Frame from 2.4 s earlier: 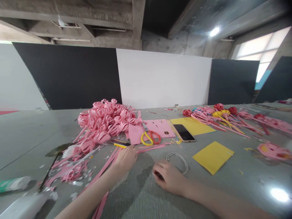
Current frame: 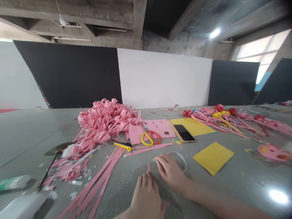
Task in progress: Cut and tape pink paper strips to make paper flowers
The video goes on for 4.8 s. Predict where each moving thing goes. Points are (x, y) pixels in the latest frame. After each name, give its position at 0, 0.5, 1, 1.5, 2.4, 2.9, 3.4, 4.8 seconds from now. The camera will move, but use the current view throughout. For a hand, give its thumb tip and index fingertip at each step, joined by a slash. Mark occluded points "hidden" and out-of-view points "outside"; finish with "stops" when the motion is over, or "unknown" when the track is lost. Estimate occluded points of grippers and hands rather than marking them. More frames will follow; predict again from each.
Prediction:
pink paper strip: (149, 170) (150, 200) (162, 202) (160, 206) (160, 211) (159, 212) (158, 195) (156, 197)
left hand: (164, 203)/(156, 179) (155, 179)/(160, 177) (160, 186)/(160, 182) (154, 188)/(159, 176) (156, 187)/(159, 176) (156, 187)/(160, 181) (150, 171)/(156, 168) (151, 170)/(156, 173)
right hand: (160, 164)/(154, 162) (162, 159)/(155, 155) (162, 157)/(155, 153) (162, 156)/(155, 154) (161, 163)/(154, 154) (161, 164)/(154, 154) (161, 165)/(154, 155) (159, 168)/(157, 172)

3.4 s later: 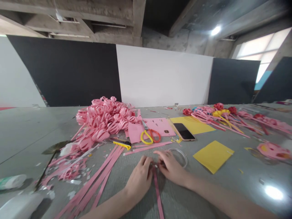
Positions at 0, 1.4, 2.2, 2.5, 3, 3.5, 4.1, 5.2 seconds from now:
pink paper strip: (157, 193) (156, 195) (162, 196) (164, 192) (165, 194) (165, 185) (163, 182) (163, 193)
left hand: (150, 169)/(156, 166) (151, 168)/(156, 172) (154, 168)/(154, 174) (151, 158)/(149, 166) (152, 159)/(149, 167) (150, 156)/(155, 157) (156, 186)/(170, 172) (153, 161)/(155, 166)
right hand: (161, 163)/(153, 153) (159, 166)/(157, 171) (160, 171)/(161, 175) (162, 172)/(161, 174) (157, 178)/(159, 174) (161, 160)/(163, 158) (164, 155)/(164, 156) (157, 173)/(156, 163)

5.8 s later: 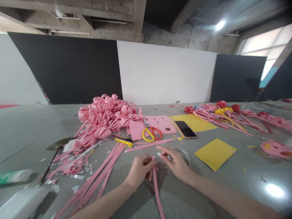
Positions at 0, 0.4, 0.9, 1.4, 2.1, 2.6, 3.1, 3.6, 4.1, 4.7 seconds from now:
pink paper strip: (156, 190) (156, 192) (157, 192) (157, 192) (166, 180) (156, 191) (155, 191) (155, 191) (152, 192) (157, 193)
left hand: (157, 160)/(156, 163) (159, 165)/(159, 167) (159, 165)/(159, 167) (159, 166)/(159, 167) (160, 166)/(162, 170) (155, 162)/(157, 165) (154, 164)/(155, 170) (153, 159)/(151, 165) (153, 158)/(153, 165) (158, 161)/(159, 161)
right hand: (162, 156)/(157, 149) (160, 161)/(156, 149) (160, 161)/(156, 150) (160, 161)/(156, 151) (161, 161)/(156, 152) (161, 163)/(156, 154) (160, 164)/(159, 168) (162, 166)/(162, 171) (157, 178)/(158, 171) (159, 174)/(159, 168)

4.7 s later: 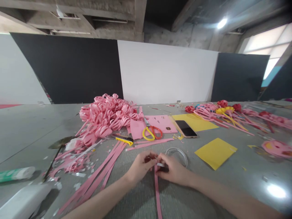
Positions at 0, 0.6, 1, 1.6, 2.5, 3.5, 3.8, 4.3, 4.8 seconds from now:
pink paper strip: (157, 190) (154, 180) (141, 145) (151, 143) stops
pink paper strip: hidden hidden hidden hidden hidden (103, 186) (102, 188) (112, 174) (120, 155)
pink paper strip: hidden hidden hidden hidden hidden hidden hidden (115, 185) (115, 179)
left hand: (158, 159)/(160, 159) (145, 153)/(145, 153) (129, 140)/(131, 139) (136, 142)/(136, 142) (121, 148)/(117, 149) (121, 145)/(120, 148) (120, 148)/(121, 147) (117, 142)/(116, 143) (128, 129)/(126, 135)
right hand: (159, 173)/(159, 166) (159, 165)/(161, 163) (161, 159)/(164, 161) (160, 168)/(161, 168) (160, 169)/(160, 167) (159, 169)/(159, 167) (160, 169)/(160, 167) (160, 169)/(159, 167) (159, 163)/(160, 163)

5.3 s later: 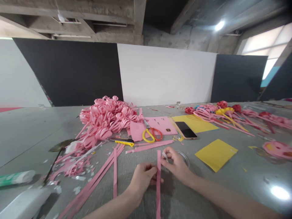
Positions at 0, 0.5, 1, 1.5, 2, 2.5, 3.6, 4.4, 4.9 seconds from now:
pink paper strip: (158, 184) (162, 189) (152, 190) (148, 192) (148, 192) (149, 192) (156, 192) stops
left hand: (160, 168)/(159, 173) (158, 160)/(158, 166) (156, 161)/(155, 167) (156, 165)/(158, 167) (157, 164)/(158, 168) (157, 164)/(158, 167) (155, 164)/(155, 169) (155, 167)/(157, 170) (154, 160)/(153, 165)
right hand: (161, 160)/(165, 157) (158, 166)/(160, 161) (161, 158)/(158, 160) (159, 163)/(157, 149) (159, 163)/(157, 151) (160, 162)/(157, 152) (161, 165)/(158, 163) (162, 168)/(161, 173) (164, 170)/(161, 170)

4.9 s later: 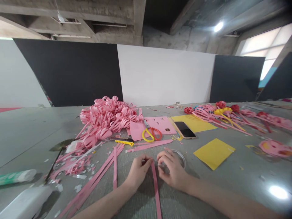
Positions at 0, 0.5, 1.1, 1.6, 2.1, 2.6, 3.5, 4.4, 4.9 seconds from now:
pink paper strip: (156, 189) (158, 190) (159, 179) (153, 173) (167, 179) (162, 179) (154, 185) (155, 189) (155, 189)
left hand: (153, 158)/(152, 164) (156, 158)/(155, 164) (155, 161)/(153, 157) (150, 161)/(153, 157) (159, 172)/(166, 172) (152, 161)/(154, 157) (157, 163)/(154, 167) (158, 167)/(158, 170) (158, 168)/(159, 170)
right hand: (163, 168)/(160, 168) (158, 166)/(160, 164) (164, 151)/(166, 154) (164, 151)/(165, 158) (162, 157)/(170, 156) (160, 163)/(166, 158) (161, 158)/(156, 159) (158, 163)/(154, 152) (159, 163)/(154, 153)

